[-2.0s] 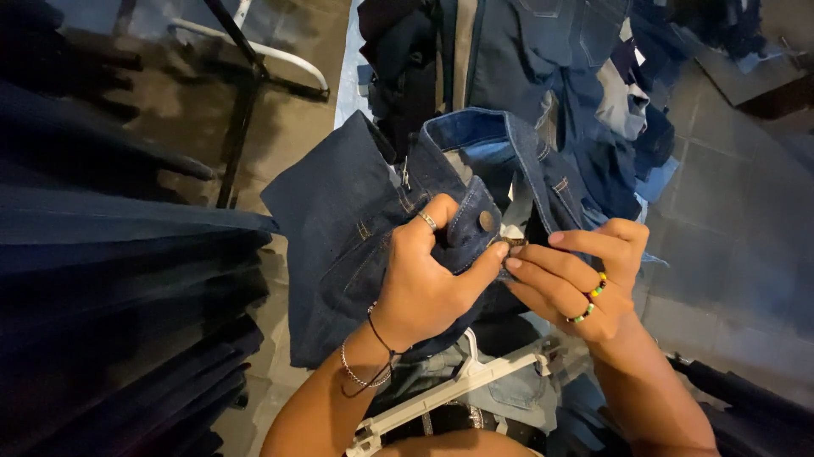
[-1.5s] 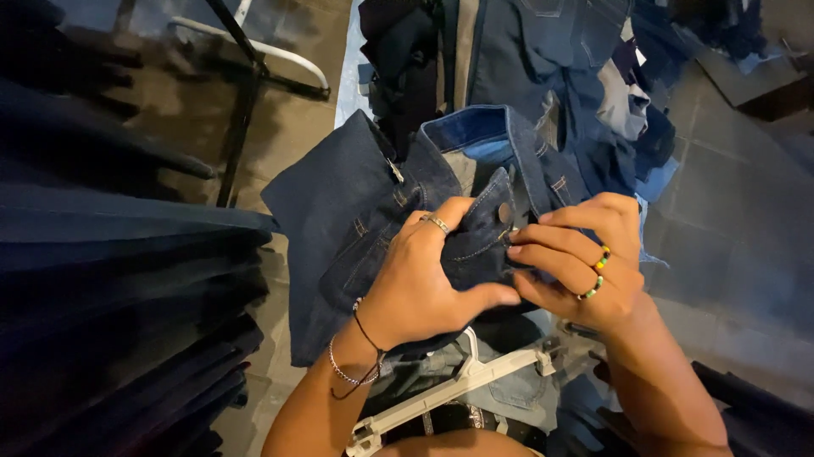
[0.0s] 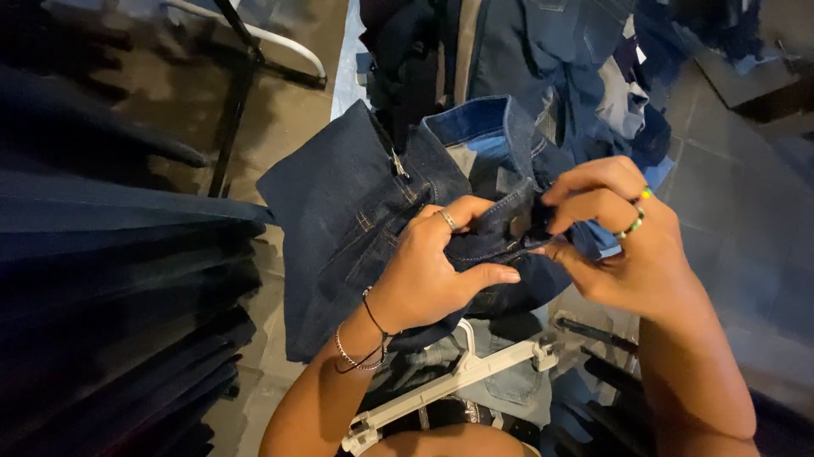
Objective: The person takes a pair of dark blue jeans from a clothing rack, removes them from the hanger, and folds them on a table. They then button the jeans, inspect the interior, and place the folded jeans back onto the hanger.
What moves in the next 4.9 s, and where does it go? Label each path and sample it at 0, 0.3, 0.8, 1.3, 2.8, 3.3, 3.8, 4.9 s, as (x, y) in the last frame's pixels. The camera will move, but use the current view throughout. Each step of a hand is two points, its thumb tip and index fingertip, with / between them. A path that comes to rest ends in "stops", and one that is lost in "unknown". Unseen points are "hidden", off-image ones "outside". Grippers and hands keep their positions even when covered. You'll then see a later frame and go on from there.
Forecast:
dark blue jeans: (410, 209) (408, 208) (411, 210) (406, 211) (411, 223) (419, 222) (420, 224) (470, 247)
left hand: (516, 276)/(502, 219) (511, 246)/(501, 209) (532, 259)/(521, 218) (513, 259)/(509, 223) (536, 290)/(532, 260) (560, 298)/(539, 275) (539, 291)/(534, 268) (397, 308)/(433, 289)
right hand: (536, 233)/(560, 229) (565, 197)/(568, 198) (577, 242)/(559, 249) (560, 237)/(557, 244) (557, 271)/(590, 252) (565, 276)/(597, 247) (584, 251)/(573, 248) (520, 182)/(442, 134)

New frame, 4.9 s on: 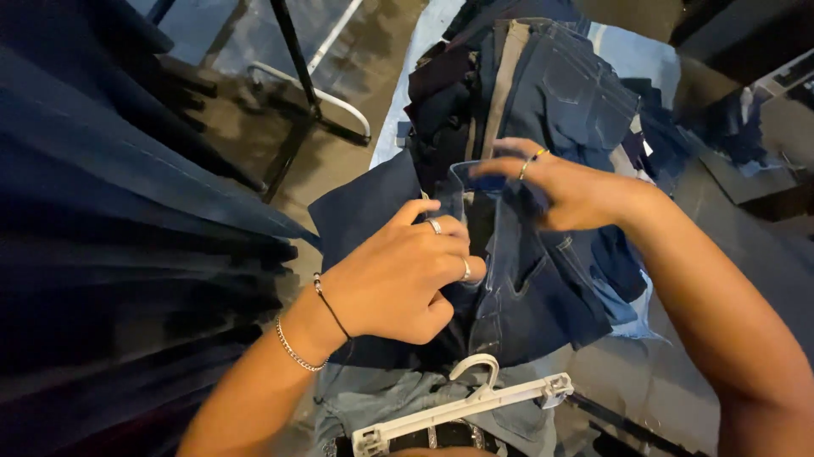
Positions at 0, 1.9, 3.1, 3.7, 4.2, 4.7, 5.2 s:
dark blue jeans: (490, 260) (471, 74) (443, 285) (436, 246) (454, 236) (458, 231) (463, 230)
white plastic clip hanger: (468, 406) (468, 406) (451, 396) (513, 213) (520, 192) (589, 145) (535, 180)
right hand: (534, 218)/(473, 174) (811, 39)/(795, 21) (504, 407)/(501, 375) (556, 260)/(551, 264) (535, 263)/(529, 233) (574, 218)/(573, 194) (560, 229)/(556, 234)

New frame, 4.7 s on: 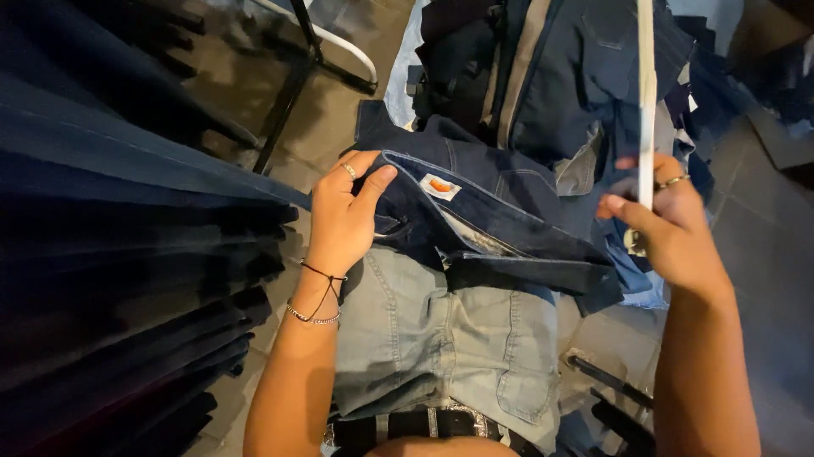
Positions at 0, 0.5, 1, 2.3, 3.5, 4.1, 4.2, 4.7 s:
dark blue jeans: (473, 213) (480, 214) (469, 211) (453, 206) (457, 211) (457, 193) (457, 191) (428, 182)
white plastic clip hanger: (646, 114) (572, 157) (548, 179) (529, 221) (555, 246) (520, 220) (513, 214) (514, 217)
left hand: (389, 171)/(388, 158) (387, 168)/(386, 164) (379, 149)/(391, 140) (342, 205)/(351, 171) (385, 193)/(386, 181) (400, 191)/(393, 156) (410, 196)/(393, 154) (412, 189)/(395, 156)
right hand: (612, 202)/(614, 172) (594, 215)/(589, 220) (550, 238)/(578, 233) (570, 273)/(571, 257) (584, 285)/(586, 293) (542, 237)/(540, 229) (540, 233)/(545, 220) (415, 201)/(426, 163)

